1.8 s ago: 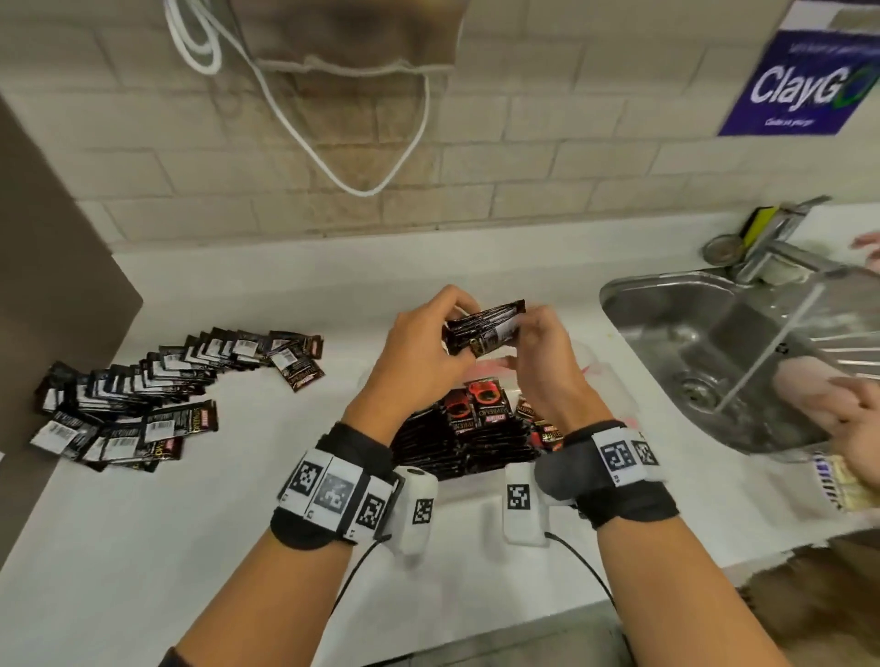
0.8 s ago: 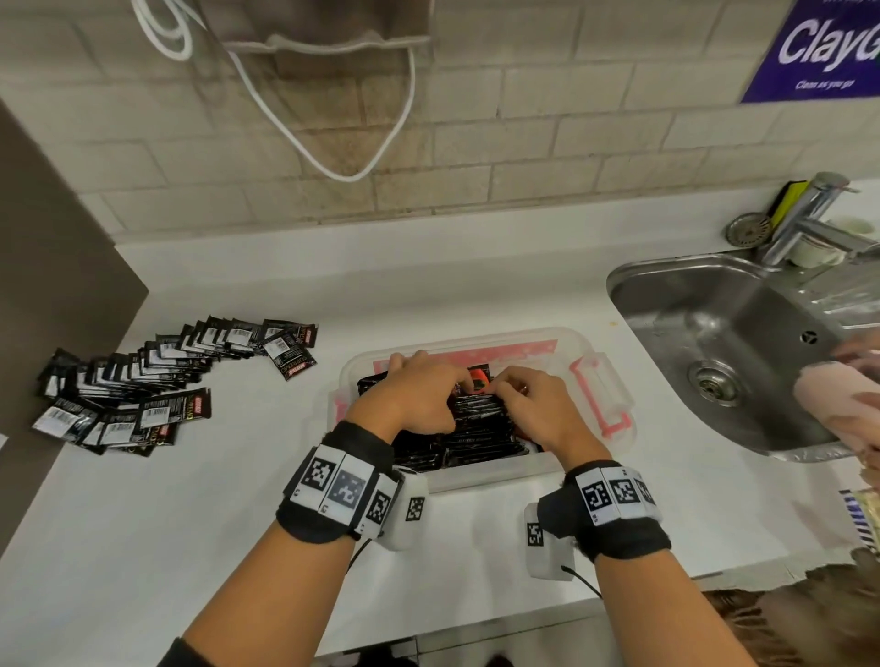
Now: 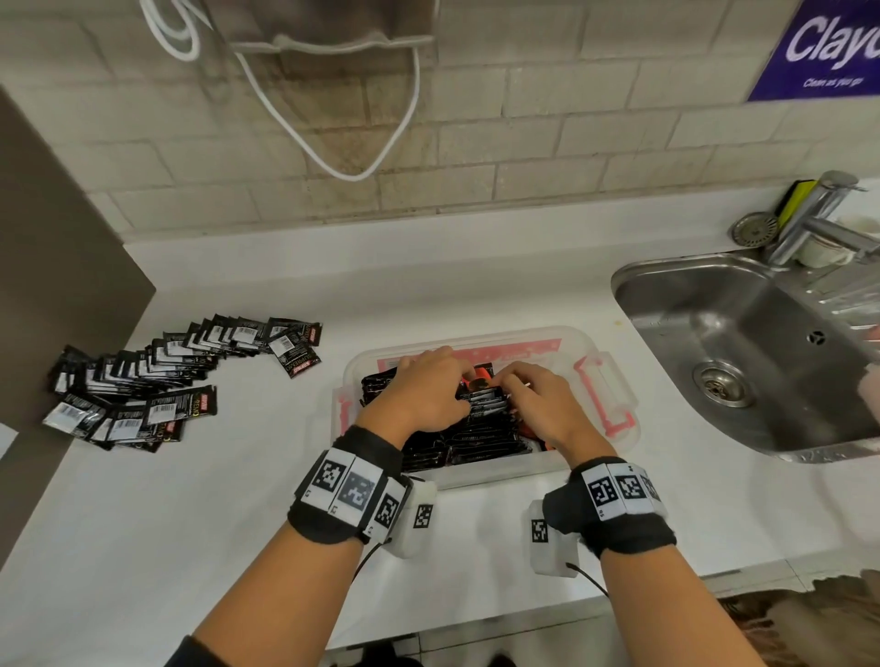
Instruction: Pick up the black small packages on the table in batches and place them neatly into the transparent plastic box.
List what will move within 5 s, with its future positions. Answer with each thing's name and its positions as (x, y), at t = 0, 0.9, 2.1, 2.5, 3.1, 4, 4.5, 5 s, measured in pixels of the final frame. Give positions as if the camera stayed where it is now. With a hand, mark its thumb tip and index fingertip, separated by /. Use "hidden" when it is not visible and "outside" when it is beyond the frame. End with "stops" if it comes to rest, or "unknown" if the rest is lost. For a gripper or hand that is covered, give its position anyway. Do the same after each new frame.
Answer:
stack of black sachets: (133, 419) (133, 419) (143, 425) (147, 425) (158, 420) (198, 325) (285, 307) (422, 298)
left hand: (471, 402)/(476, 377) (325, 333)/(327, 309) (110, 405)/(97, 419) (151, 408)/(128, 401) (168, 383)/(178, 393) (205, 334)/(213, 316) (299, 285)/(307, 296) (453, 298)/(456, 313)
right hand: (504, 376)/(492, 386) (421, 315)/(418, 317) (161, 442)/(165, 400) (157, 445)/(164, 412) (146, 467)/(173, 407) (174, 389)/(179, 347) (263, 361)/(331, 234) (389, 352)/(431, 230)

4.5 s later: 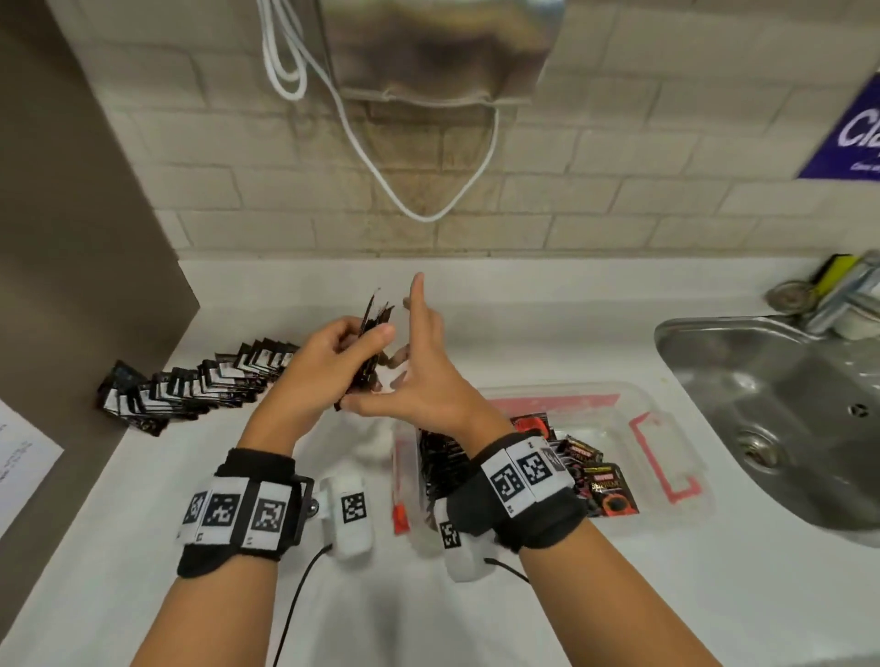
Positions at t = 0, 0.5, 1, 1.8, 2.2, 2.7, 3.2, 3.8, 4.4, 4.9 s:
stack of black sachets: (370, 347) (532, 354) (588, 372) (554, 427) (551, 442) (547, 449) (543, 448) hidden hidden hidden
left hand: (392, 327)/(387, 335) (553, 355)/(543, 367) (557, 391)/(557, 362) (512, 427)/(531, 401) (521, 431)/(527, 433) (518, 437)/(530, 438) (503, 440)/(522, 439) (507, 418)/(518, 398) (312, 330)/(324, 310) (284, 360)/(288, 314)
right hand: (345, 401)/(421, 277) (475, 403)/(528, 283) (559, 400)/(582, 328) (559, 418)/(564, 411) (557, 423)/(550, 434) (544, 422)/(531, 430) (540, 424)/(530, 438) (555, 404)/(545, 411) (343, 345)/(351, 314) (317, 400)/(355, 352)

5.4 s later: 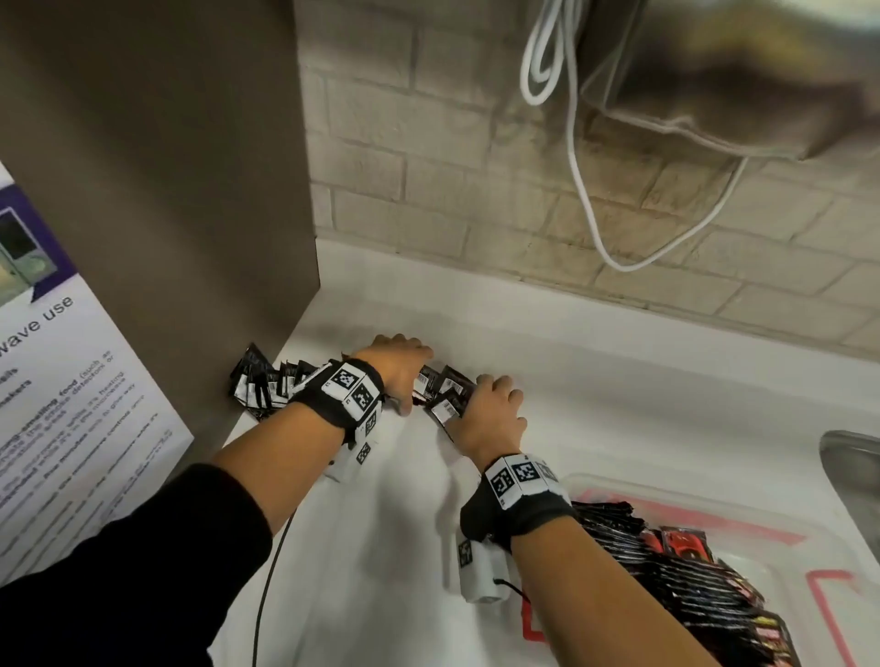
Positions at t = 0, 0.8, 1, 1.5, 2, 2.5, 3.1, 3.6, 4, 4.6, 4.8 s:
stack of black sachets: (440, 392) (430, 390) (429, 395) (422, 407) (445, 403) (507, 346) (637, 418) (816, 485) (759, 508) (697, 537) (694, 540)
left hand: (405, 416)/(426, 361) (396, 405)/(422, 366) (400, 409)/(430, 369) (448, 409)/(464, 371) (458, 418)/(461, 387) (490, 425)/(513, 288) (618, 478)/(695, 360) (829, 562)/outside (810, 572)/(766, 506) (672, 542)/(696, 515) (671, 557)/(695, 515)
right hand: (451, 419)/(482, 384) (430, 415)/(443, 377) (418, 421)/(441, 375) (410, 420)/(441, 397) (406, 422)/(443, 390) (473, 344)/(471, 348) (597, 403)/(587, 387) (813, 445)/(772, 409) (791, 474)/(751, 478) (709, 516)/(710, 529) (704, 522)/(709, 529)

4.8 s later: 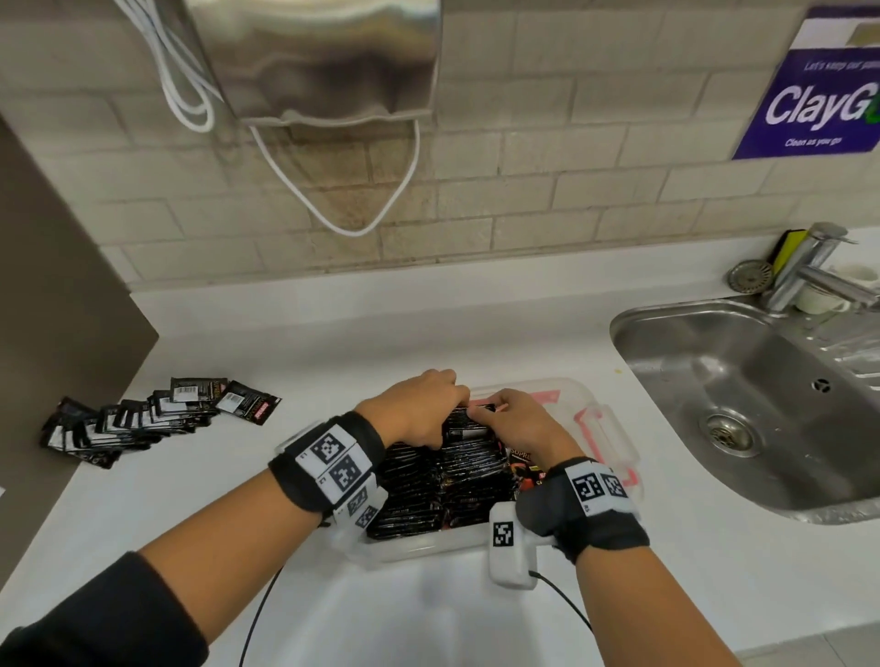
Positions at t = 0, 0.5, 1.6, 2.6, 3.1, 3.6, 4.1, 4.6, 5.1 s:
stack of black sachets: (183, 406) (183, 406) (183, 406) (183, 406) (216, 398) (237, 401) (215, 335) (253, 308) (359, 319)
left hand: (441, 441)/(462, 403) (449, 437)/(457, 411) (423, 406)/(441, 399) (142, 365)/(163, 355) (192, 438)/(218, 364) (215, 410)/(215, 390) (219, 335)/(220, 348) (241, 301)/(259, 312) (358, 355)/(350, 326)
right hand: (465, 405)/(482, 412) (476, 411)/(479, 420) (474, 404)/(475, 422) (171, 383)/(212, 359) (226, 419)/(259, 372) (236, 412)/(262, 395) (214, 345)/(258, 321) (241, 310)/(299, 276) (363, 303)/(384, 295)

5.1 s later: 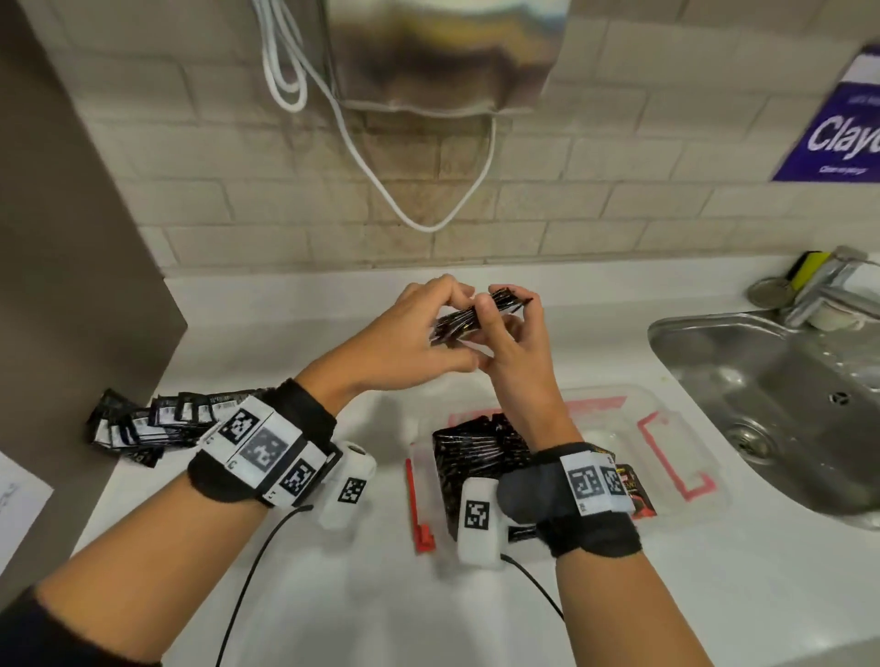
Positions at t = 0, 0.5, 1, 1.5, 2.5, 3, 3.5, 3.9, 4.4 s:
stack of black sachets: (476, 316) (491, 356) (471, 385) (485, 402) (492, 422) hidden hidden hidden hidden
left hand: (479, 354)/(466, 323) (482, 360)/(489, 346) (458, 389)/(462, 376) (469, 405)/(477, 386) (483, 416)/(500, 395) (497, 416)/(507, 405) (525, 441)/(537, 412) (542, 482)/(537, 422) (551, 500)/(533, 422)
right hand: (480, 300)/(488, 293) (546, 346)/(519, 359) (478, 431)/(463, 414) (481, 436)/(469, 429) (542, 400)/(525, 401) (544, 403)/(551, 407) (558, 404)/(563, 400) (555, 410)/(569, 412) (553, 398)/(566, 403)

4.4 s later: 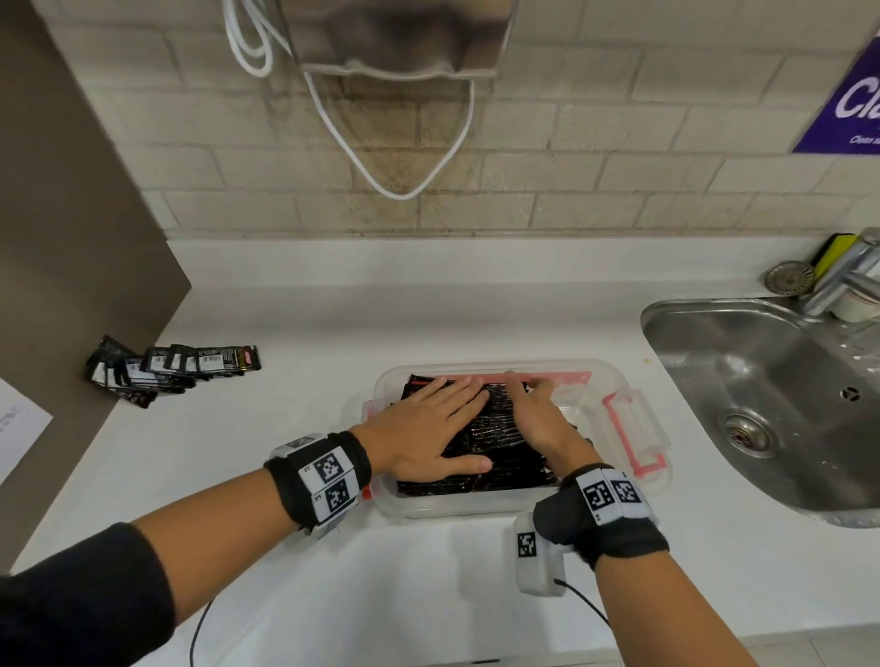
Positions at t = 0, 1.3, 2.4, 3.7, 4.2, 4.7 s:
stack of black sachets: (197, 362) (191, 362) (213, 358) (397, 308) (513, 381) (536, 418)
left hand: (486, 463)/(486, 390) (164, 392)/(165, 321) (221, 377)/(231, 343) (389, 322)/(396, 288) (495, 407)/(504, 391) (520, 446)/(538, 427)
right hand: (507, 368)/(529, 376) (218, 397)/(235, 349) (221, 380)/(237, 354) (409, 334)/(421, 302) (516, 403)/(522, 350) (541, 487)/(545, 433)

